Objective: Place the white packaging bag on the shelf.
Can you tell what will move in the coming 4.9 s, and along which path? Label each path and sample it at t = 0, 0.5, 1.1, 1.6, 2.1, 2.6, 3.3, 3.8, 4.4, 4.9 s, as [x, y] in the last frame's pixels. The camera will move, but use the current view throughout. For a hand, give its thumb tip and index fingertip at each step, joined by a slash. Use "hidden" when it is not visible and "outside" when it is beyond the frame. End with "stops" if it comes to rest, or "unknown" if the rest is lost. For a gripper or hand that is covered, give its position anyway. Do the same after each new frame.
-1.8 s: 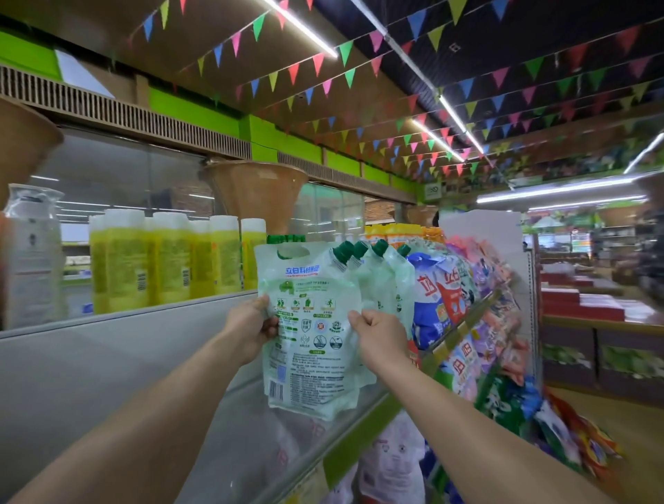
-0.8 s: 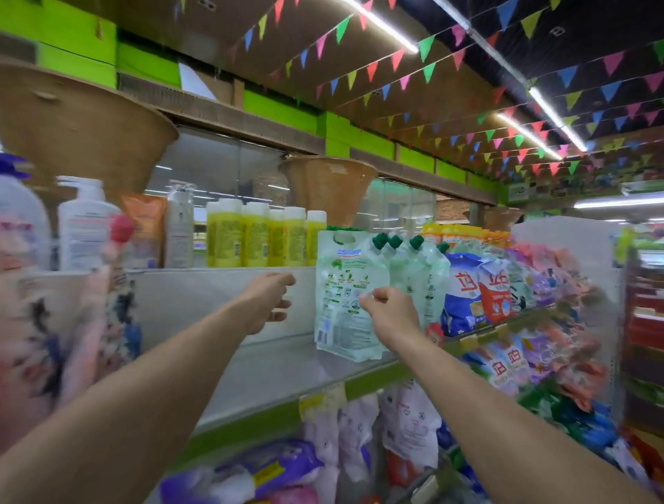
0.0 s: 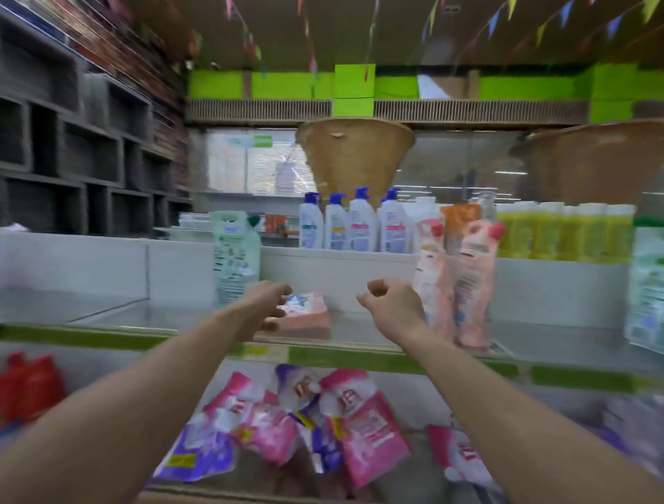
peach-pink floral detergent pouch: [301, 313] [256, 320] [280, 306] [316, 274] [361, 282] [377, 276] [410, 284] [414, 280] stops
left hand: [290, 290]/[292, 294] [214, 288]/[218, 293] [252, 286]/[261, 279] [269, 303]/[288, 293] [325, 254]/[334, 257] [355, 247]/[357, 254] [394, 259]/[401, 264] [355, 254]/[359, 258] [205, 271]/[213, 277] [199, 258]/[203, 261]
right hand: [360, 292]/[369, 282] [278, 311]/[271, 305] [275, 301]/[270, 304] [327, 254]/[326, 262] [373, 266]/[371, 268] [386, 265]/[387, 285] [413, 274]/[421, 294] [371, 255]/[378, 251] [251, 288]/[256, 293] [246, 266]/[275, 262]

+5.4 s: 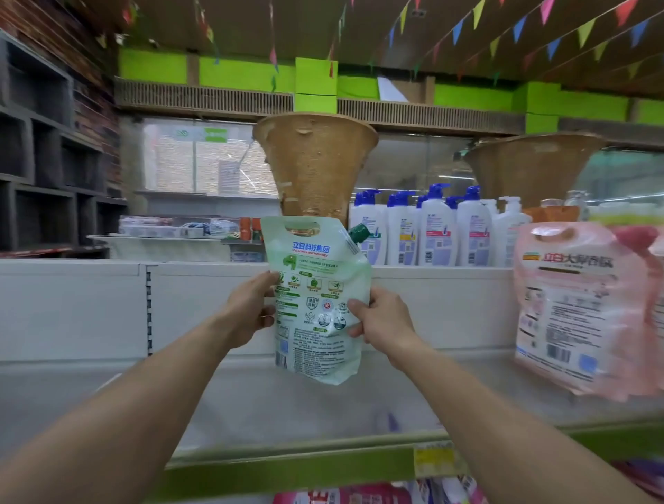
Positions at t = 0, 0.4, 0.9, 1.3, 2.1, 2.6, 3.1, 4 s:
light green spouted detergent pouch: [316, 298] [360, 292] outside outside outside outside stops
left hand: [279, 277]/[288, 289] [316, 255]/[322, 259] [592, 269]/[598, 278] outside outside outside outside outside
right hand: [350, 300]/[346, 302] [409, 284]/[408, 299] outside outside outside outside outside outside

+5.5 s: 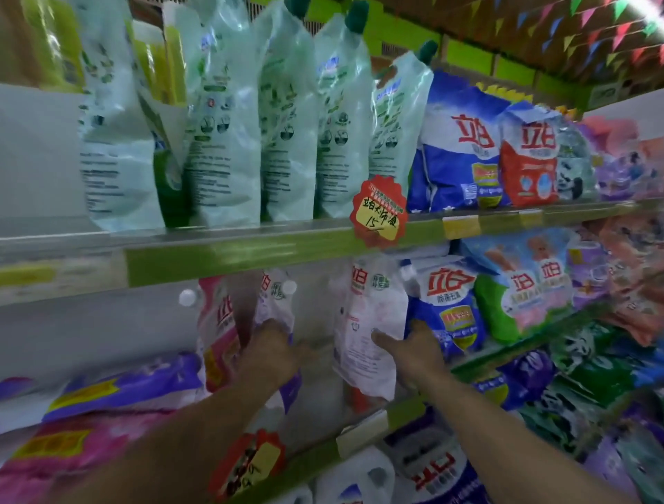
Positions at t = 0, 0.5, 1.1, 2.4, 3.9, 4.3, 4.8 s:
white and pink refill pouch: [218, 333] [218, 333] [218, 333] [214, 344] [253, 355] [246, 395] [403, 377]
left hand: [304, 337]/[285, 347] [307, 332]/[304, 353] [270, 344]/[274, 337] [157, 333]/[176, 333] [231, 306]/[242, 318] [213, 339]/[209, 350] [352, 322]/[358, 338]
right hand: [371, 334]/[391, 329] [359, 330]/[368, 340] [282, 357]/[295, 366] [186, 366]/[231, 331] [284, 295]/[279, 296] [289, 353]/[278, 354] [435, 344]/[422, 347]

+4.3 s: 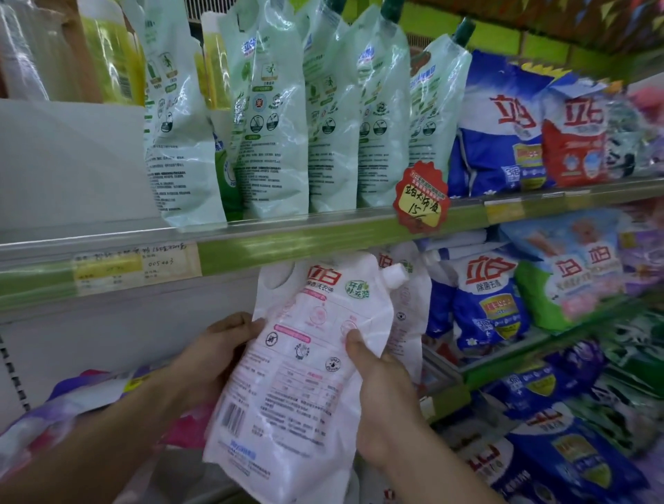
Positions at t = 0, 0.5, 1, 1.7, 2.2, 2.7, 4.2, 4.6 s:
white and purple refill pouch: [331, 318] [331, 318] [331, 318] [331, 318] [331, 318] [331, 318] [313, 320] [321, 330]
white and pink refill pouch: [303, 376] [449, 360] [405, 323] [366, 316] [364, 310] [363, 309] [366, 315] [366, 315]
left hand: [268, 326]/[264, 337] [396, 309]/[402, 324] [372, 276]/[382, 287] [358, 286]/[370, 303] [359, 293]/[361, 307] [380, 320]/[355, 307] [283, 294]/[285, 292] [296, 291]/[304, 303]
right hand: [341, 337]/[330, 338] [486, 326]/[472, 329] [427, 304]/[413, 305] [372, 353]/[369, 347] [371, 342]/[374, 336] [430, 335]/[425, 338] [320, 331]/[328, 316] [339, 315]/[338, 334]

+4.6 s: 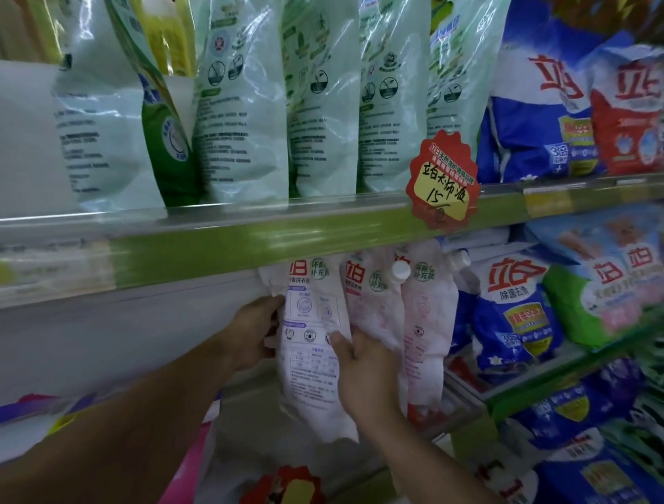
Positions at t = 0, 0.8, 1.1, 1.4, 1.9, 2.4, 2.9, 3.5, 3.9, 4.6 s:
white and purple refill pouch: [314, 348] [430, 501] outside hidden hidden outside outside stops
white and purple refill pouch: [53, 425] [53, 425] [53, 425] [53, 425] [53, 425] [53, 425] [53, 425] [94, 410] [130, 364] [113, 365]
white and pink refill pouch: [37, 496] [37, 496] [37, 496] [37, 496] [37, 496] [37, 496] [37, 496] [37, 496] [37, 496] [33, 472]
left hand: [285, 299]/[295, 313] [354, 358]/[371, 364] outside outside outside outside outside outside outside outside
right hand: [335, 331]/[334, 356] outside unknown

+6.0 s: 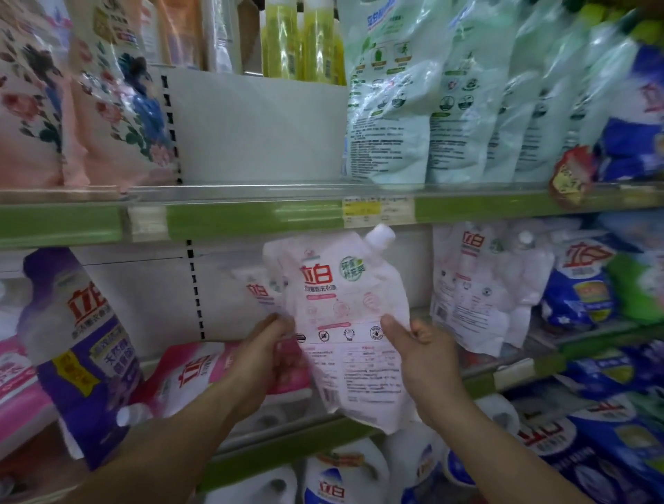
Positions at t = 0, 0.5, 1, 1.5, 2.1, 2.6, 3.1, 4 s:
white and pink refill pouch: [348, 327] [514, 353] [492, 294] [455, 291] [451, 291] stops
white and pink refill pouch: [207, 376] [207, 376] [207, 376] [207, 376] [207, 376] [207, 376] [241, 381] [246, 377]
left hand: [297, 320]/[304, 329] [458, 310]/[447, 317] [446, 263]/[442, 263] [431, 272]/[444, 276] [429, 276]/[444, 296] [324, 292]/[337, 300] [230, 343]/[245, 341] [214, 303]/[250, 302]
right hand: [381, 317]/[371, 332] [558, 334]/[536, 335] [519, 298]/[510, 302] [469, 296]/[467, 317] [464, 299]/[458, 298] [383, 315]/[399, 284] [222, 415]/[220, 370] [294, 349]/[277, 347]

